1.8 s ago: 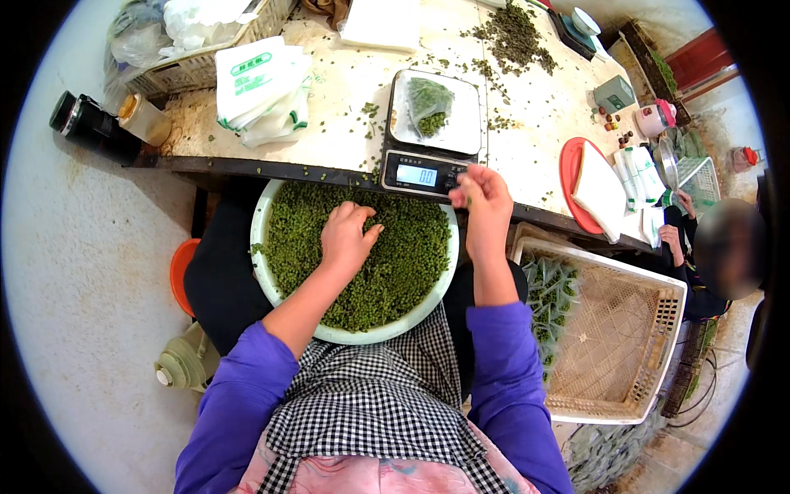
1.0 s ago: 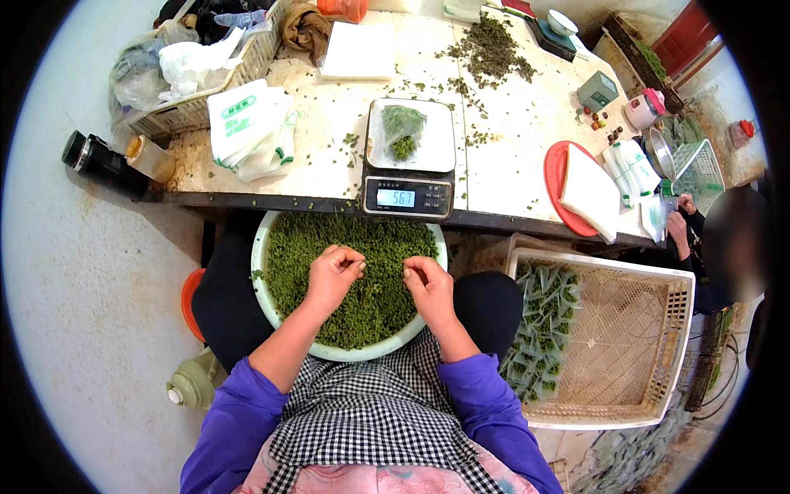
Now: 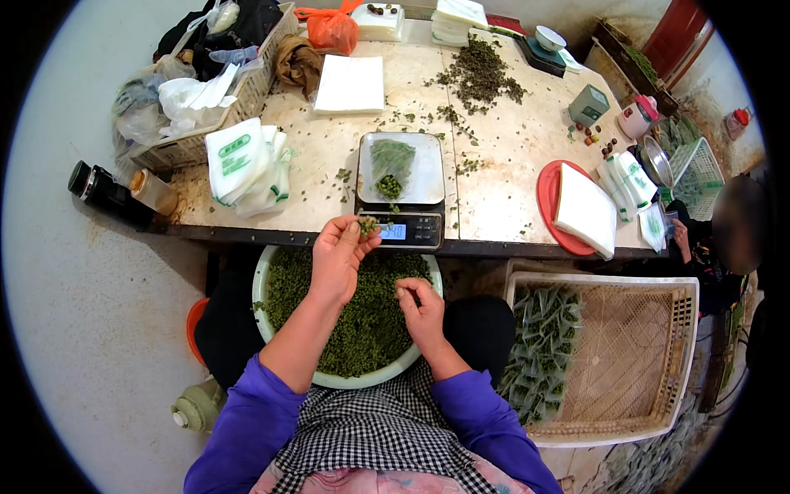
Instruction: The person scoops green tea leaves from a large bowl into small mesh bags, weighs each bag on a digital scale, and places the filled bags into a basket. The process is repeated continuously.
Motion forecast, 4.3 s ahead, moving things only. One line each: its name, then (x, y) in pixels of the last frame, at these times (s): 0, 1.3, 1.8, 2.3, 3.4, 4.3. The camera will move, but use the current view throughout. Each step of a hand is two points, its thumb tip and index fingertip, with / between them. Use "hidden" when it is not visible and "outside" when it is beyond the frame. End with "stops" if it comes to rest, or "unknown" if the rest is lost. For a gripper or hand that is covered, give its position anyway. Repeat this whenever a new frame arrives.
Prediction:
small clear bag of green buds: (391, 167) (391, 167) (391, 167) (391, 167) (392, 157) (359, 323)
left hand: (354, 224)/(358, 221) (361, 311)/(366, 301) (364, 288)/(367, 280) (372, 328)/(377, 309) (358, 291)/(359, 275) (355, 337)/(353, 307)
right hand: (399, 292)/(400, 283) (411, 221)/(408, 211) (393, 215)/(408, 212) (426, 257)/(434, 248) (406, 167)/(411, 156) (357, 363)/(361, 322)

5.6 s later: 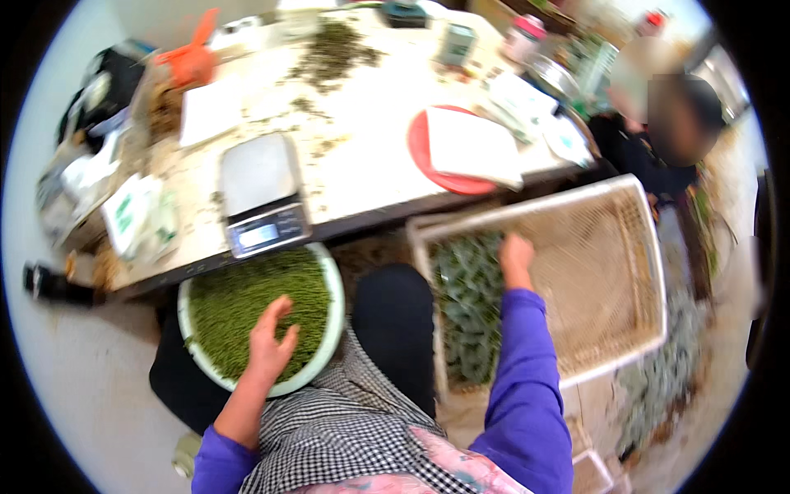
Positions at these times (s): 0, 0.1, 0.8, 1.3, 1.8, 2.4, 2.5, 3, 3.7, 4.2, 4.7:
small clear bag of green buds: hidden hidden hidden (126, 222) (227, 303) (203, 309) (205, 308) (204, 307) (249, 310) (253, 321) (251, 320)
handful of green buds: hidden hidden hidden hidden hidden hidden hidden hidden (242, 283) (232, 306) (233, 314)
left hand: (292, 331)/(281, 300) (283, 327)/(275, 304) (136, 248)/(134, 245) (139, 247)/(131, 253) (243, 350)/(237, 340) (213, 325)/(206, 328) (212, 325)/(205, 328) (210, 323)/(203, 323) (256, 330)/(244, 324) (258, 335)/(249, 332) (256, 338)/(248, 336)
right hand: (506, 239)/(506, 240) (503, 241)/(504, 243) (281, 221)/(285, 216) (145, 237)/(145, 211) (255, 311)/(256, 306) (260, 308)/(252, 279) (273, 341)/(256, 316) (269, 351)/(260, 315) (234, 287)/(242, 255) (234, 310)/(238, 276) (232, 314)/(234, 278)

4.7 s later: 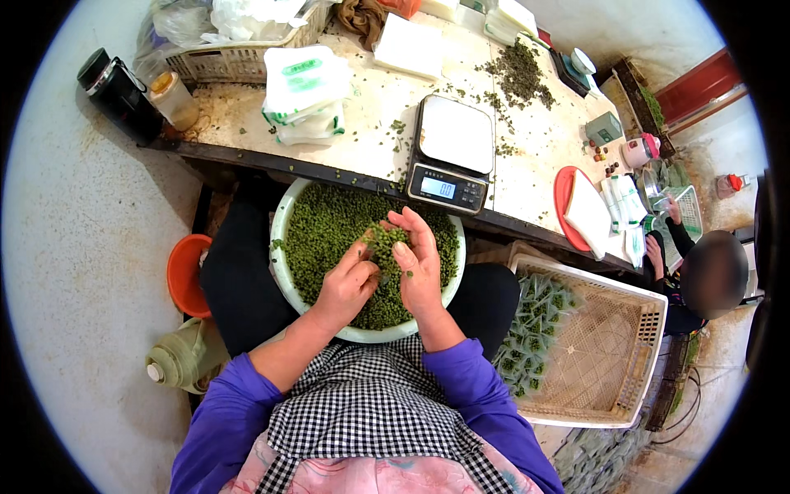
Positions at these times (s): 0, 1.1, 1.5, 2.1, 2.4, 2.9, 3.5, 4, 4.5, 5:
small clear bag of green buds: (381, 256) (388, 258) (384, 259) (389, 258) (391, 261) (397, 267) (397, 269) (397, 265) (392, 262) (385, 260)
handful of green buds: (388, 243) (387, 260) hidden hidden hidden hidden hidden hidden hidden hidden
left hand: (373, 274)/(372, 270) (373, 275)/(369, 273) (376, 283)/(374, 281) (378, 283)/(378, 276) (392, 297)/(391, 284) (397, 309)/(399, 301) (385, 293)/(391, 285) (388, 303)/(395, 296) (386, 297)/(383, 295) (380, 294)/(377, 294)
right hand: (396, 244)/(404, 211) (404, 261)/(411, 247) (394, 270)/(399, 249) (406, 261)/(408, 254) (405, 265)/(416, 264) (418, 271)/(422, 266) (407, 285)/(412, 270) (417, 276)/(414, 263) (406, 271)/(406, 246) (403, 275)/(404, 250)

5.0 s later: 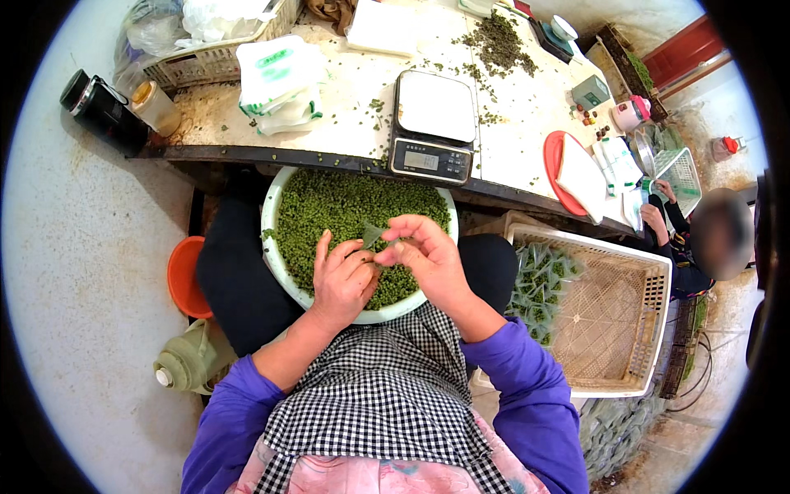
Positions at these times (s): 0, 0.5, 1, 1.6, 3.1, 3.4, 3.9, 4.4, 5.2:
small clear bag of green buds: (374, 238) (397, 226) (436, 99) stops
left hand: (373, 273)/(370, 274) (352, 256)/(351, 249) (370, 237)/(363, 223) (380, 211)/(377, 198) (389, 171)/(386, 172) (398, 151)/(396, 152) (384, 173)/(381, 176) (369, 195)/(365, 199) (380, 236)/(382, 228)
right hand: (393, 251)/(391, 225) (414, 212)/(414, 210) (451, 135)/(460, 120) (472, 198)/(474, 186) (436, 181)/(437, 170) (425, 145)/(419, 135) (437, 122)/(436, 116) (426, 185)/(425, 165) (398, 233)/(400, 228)

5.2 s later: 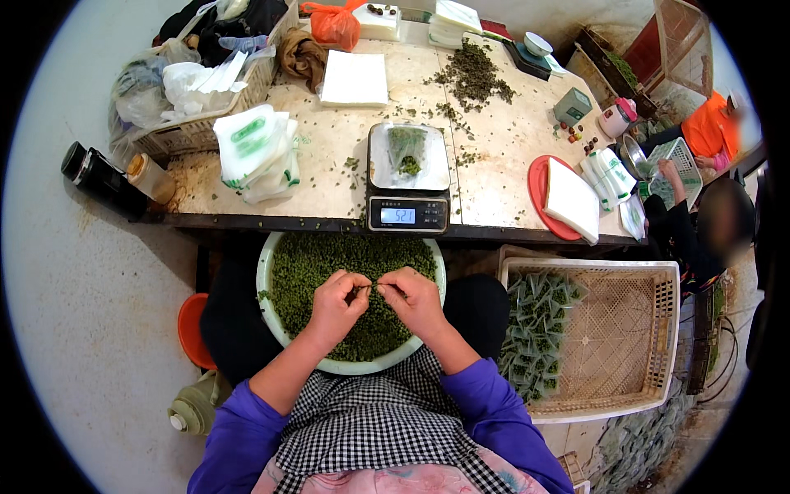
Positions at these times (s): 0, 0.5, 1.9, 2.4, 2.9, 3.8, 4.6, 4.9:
small clear bag of green buds: (406, 151) (406, 151) (395, 184) (365, 311) (365, 318) hidden hidden hidden
left hand: (365, 292)/(366, 284) (376, 279)/(379, 276) (356, 280)/(343, 258) (368, 324)/(363, 291) (367, 327)/(363, 303) (390, 316)/(396, 297) (412, 304)/(412, 297) (437, 307)/(436, 300)
right hand: (382, 288)/(383, 282) (405, 288)/(405, 270) (417, 179)/(419, 173) (376, 339)/(383, 316) (367, 346)/(365, 326) (585, 280)/(584, 279) (527, 275)/(528, 268) (484, 280)/(485, 273)

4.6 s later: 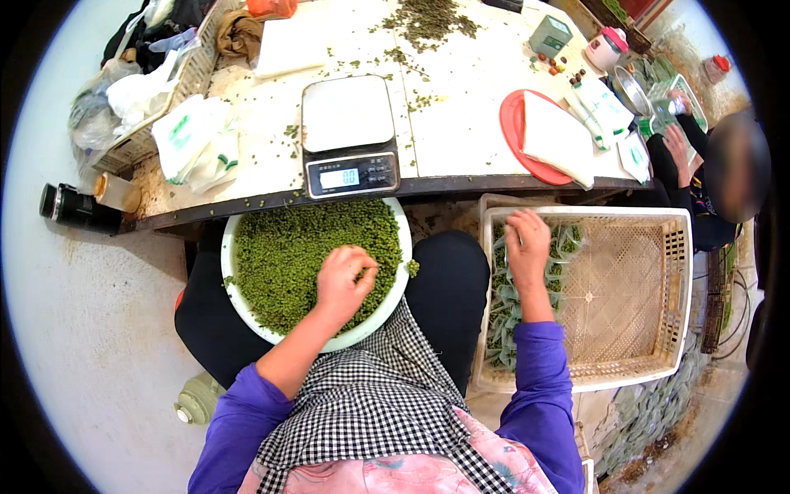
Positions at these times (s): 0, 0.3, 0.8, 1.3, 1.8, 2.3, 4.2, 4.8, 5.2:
small clear bag: hidden hidden hidden hidden hidden (188, 140) (254, 250) (296, 261) (303, 277)
handful of green buds: hidden hidden hidden hidden hidden hidden hidden (345, 226) (285, 253)
left hand: (375, 273)/(375, 265) (409, 272)/(407, 265) (362, 275)/(362, 268) (263, 244)/(256, 232) (199, 163)/(199, 155) (192, 164)/(182, 174) (254, 271)/(245, 268) (296, 282)/(287, 272) (305, 295)/(297, 281)
right hand: (510, 228)/(510, 220) (455, 238)/(454, 230) (413, 273)/(415, 264) (376, 244)/(381, 231) (278, 208)/(275, 194) (212, 152)/(219, 122) (310, 294)/(316, 255) (334, 218)/(343, 197) (288, 257)/(301, 216)

